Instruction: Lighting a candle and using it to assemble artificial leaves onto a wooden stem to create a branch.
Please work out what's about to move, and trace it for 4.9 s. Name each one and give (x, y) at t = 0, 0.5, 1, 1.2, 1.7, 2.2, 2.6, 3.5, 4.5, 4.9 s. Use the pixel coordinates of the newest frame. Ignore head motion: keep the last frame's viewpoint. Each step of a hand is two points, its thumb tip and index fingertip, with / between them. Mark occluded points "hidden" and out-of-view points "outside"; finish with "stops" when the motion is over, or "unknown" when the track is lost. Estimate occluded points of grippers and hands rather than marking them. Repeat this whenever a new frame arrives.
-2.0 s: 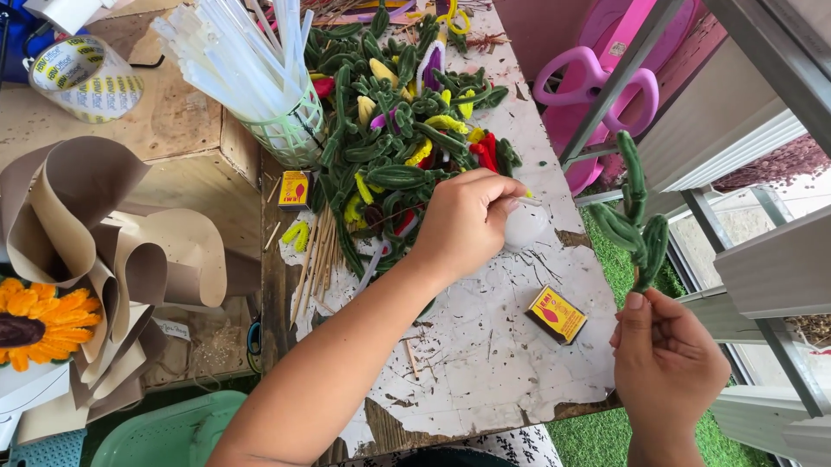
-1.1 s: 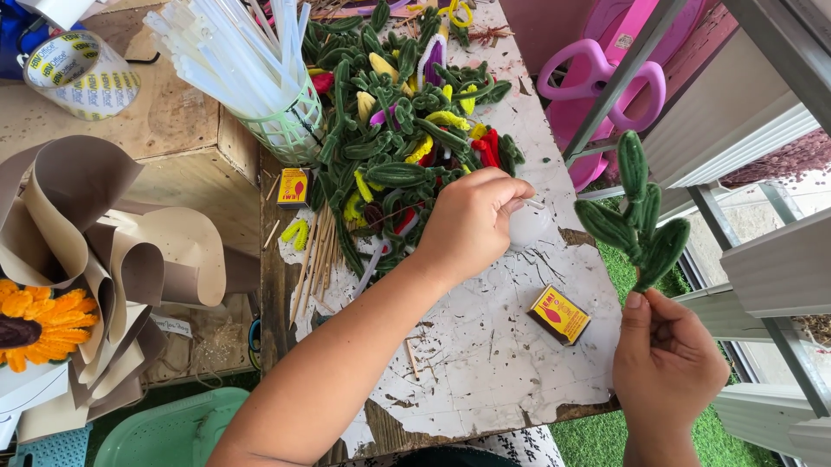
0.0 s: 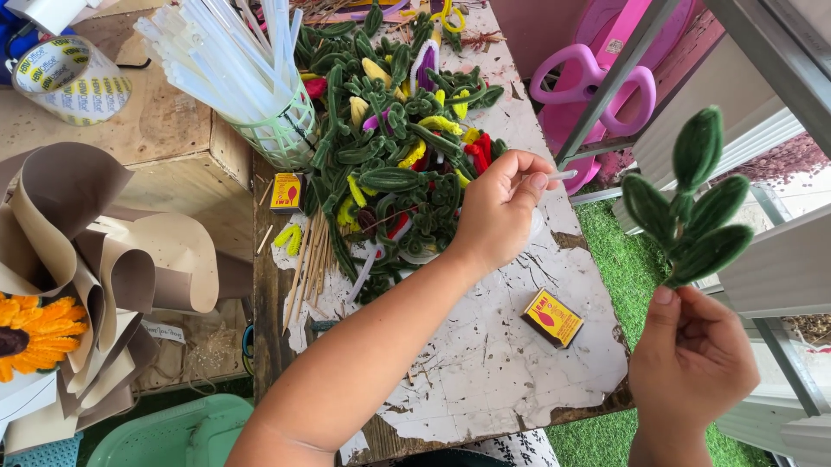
green leaf branch on a wooden stem: (680, 236) (638, 107) (614, 124) (612, 124) (626, 125) (628, 124) (638, 126) (567, 129) stops
left hand: (540, 174)/(550, 175) (532, 174)/(538, 175) (533, 176)/(546, 172) (535, 177)/(548, 173) (542, 177)/(554, 176) (544, 177)/(556, 176) (541, 173)/(548, 170) (531, 189)/(552, 186) (536, 191)/(555, 191) (538, 190)/(556, 191)
right hand: (669, 286)/(680, 288) (622, 158)/(617, 161) (600, 173)/(597, 176) (598, 173)/(596, 177) (608, 174)/(605, 177) (609, 173)/(607, 175) (616, 177)/(619, 184) (564, 178)/(561, 174) stops

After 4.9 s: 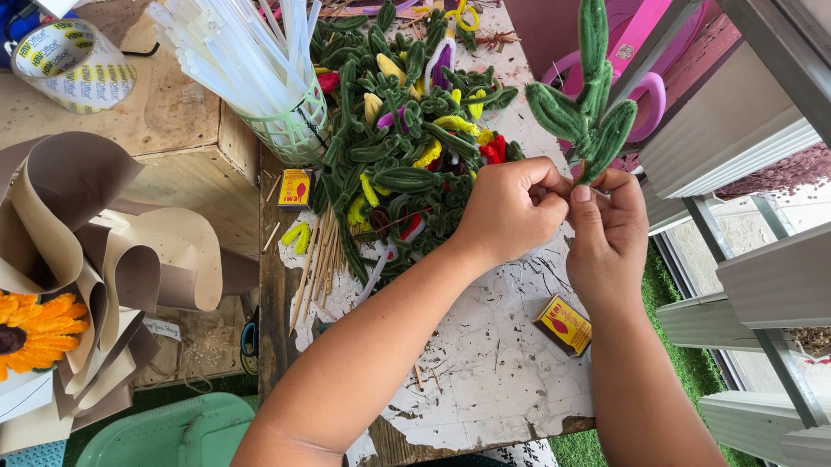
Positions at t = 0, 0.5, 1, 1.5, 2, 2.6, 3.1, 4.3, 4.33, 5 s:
green leaf branch on a wooden stem: (587, 132) (588, 132) (590, 130) (589, 130) (591, 130) (591, 130) (593, 128) (540, 261) (536, 261) (509, 273)
short translucent glue stick: hidden hidden hidden hidden hidden hidden hidden (528, 366) (526, 366) (506, 370)
left hand: (556, 194)/(575, 196) (557, 195)/(577, 197) (557, 194)/(576, 198) (556, 194)/(576, 198) (555, 194)/(576, 198) (557, 194)/(576, 198) (557, 193)/(576, 197) (506, 379)/(518, 375) (506, 377)/(516, 376) (451, 372)/(491, 376)
right hand: (584, 188)/(582, 182) (586, 189)/(583, 180) (585, 188)/(582, 180) (585, 185)/(583, 177) (586, 185)/(584, 176) (587, 186)/(585, 178) (587, 186)/(587, 180) (554, 350)/(561, 339) (551, 351)/(558, 339) (526, 366)/(540, 349)

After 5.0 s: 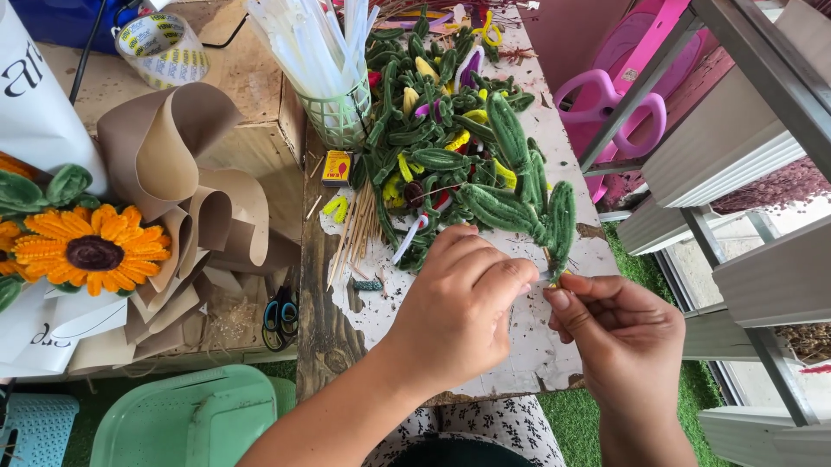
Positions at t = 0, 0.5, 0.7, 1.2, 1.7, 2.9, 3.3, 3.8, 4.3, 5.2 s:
green leaf branch on a wooden stem: (538, 221) (541, 219) (637, 189) (539, 220) (555, 222) (475, 233) (469, 230) (469, 239) (474, 255) (464, 287)
short translucent glue stick: (540, 276) hidden hidden hidden hidden (473, 267) (476, 274) (470, 260) (408, 297) (386, 271)
single green pipe-cleaner leaf: hidden hidden (462, 269) (462, 269) (462, 269) (478, 277) (474, 279) (470, 281) (472, 301) (462, 324)
left hand: (494, 282)/(529, 279) (490, 292)/(511, 298) (477, 292)/(486, 296) (437, 274)/(430, 287) (443, 273)/(434, 289) (446, 277)/(464, 272) (439, 268)/(458, 277) (452, 264)/(456, 272) (448, 304)/(416, 316) (459, 302)/(403, 283)
right hand: (550, 297)/(562, 283) (563, 292)/(574, 274) (628, 268)/(643, 260) (554, 291)/(559, 277) (566, 291)/(573, 281) (521, 287)/(515, 273) (505, 299)/(508, 278) (504, 289)/(510, 283) (514, 287)/(519, 290) (499, 323)/(509, 324)

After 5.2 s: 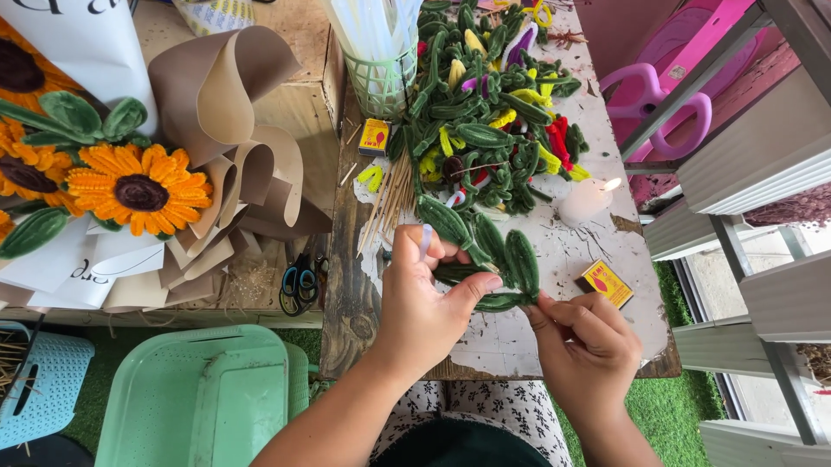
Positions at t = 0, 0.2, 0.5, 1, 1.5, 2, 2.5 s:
green leaf branch on a wooden stem: (500, 266) (500, 274) (500, 269) (646, 219) (543, 164) (477, 316) (476, 299)
short translucent glue stick: (425, 241) (431, 252) (422, 250) (527, 346) (430, 313) (358, 333) (354, 317)
single green pipe-cleaner leaf: (499, 301) (499, 310) (502, 300) (679, 235) (573, 183) (485, 332) (482, 317)
left hand: (495, 280)/(441, 255) (496, 286)/(445, 270) (490, 281)/(433, 263) (550, 370)/(516, 359) (447, 318)/(433, 331) (323, 344)/(336, 349) (327, 325)/(340, 325)
right hand: (530, 306)/(540, 308) (528, 313)/(539, 318) (530, 315)/(538, 307) (600, 289)/(609, 284) (584, 311)/(568, 298) (710, 328)/(709, 329) (676, 315)/(684, 325)

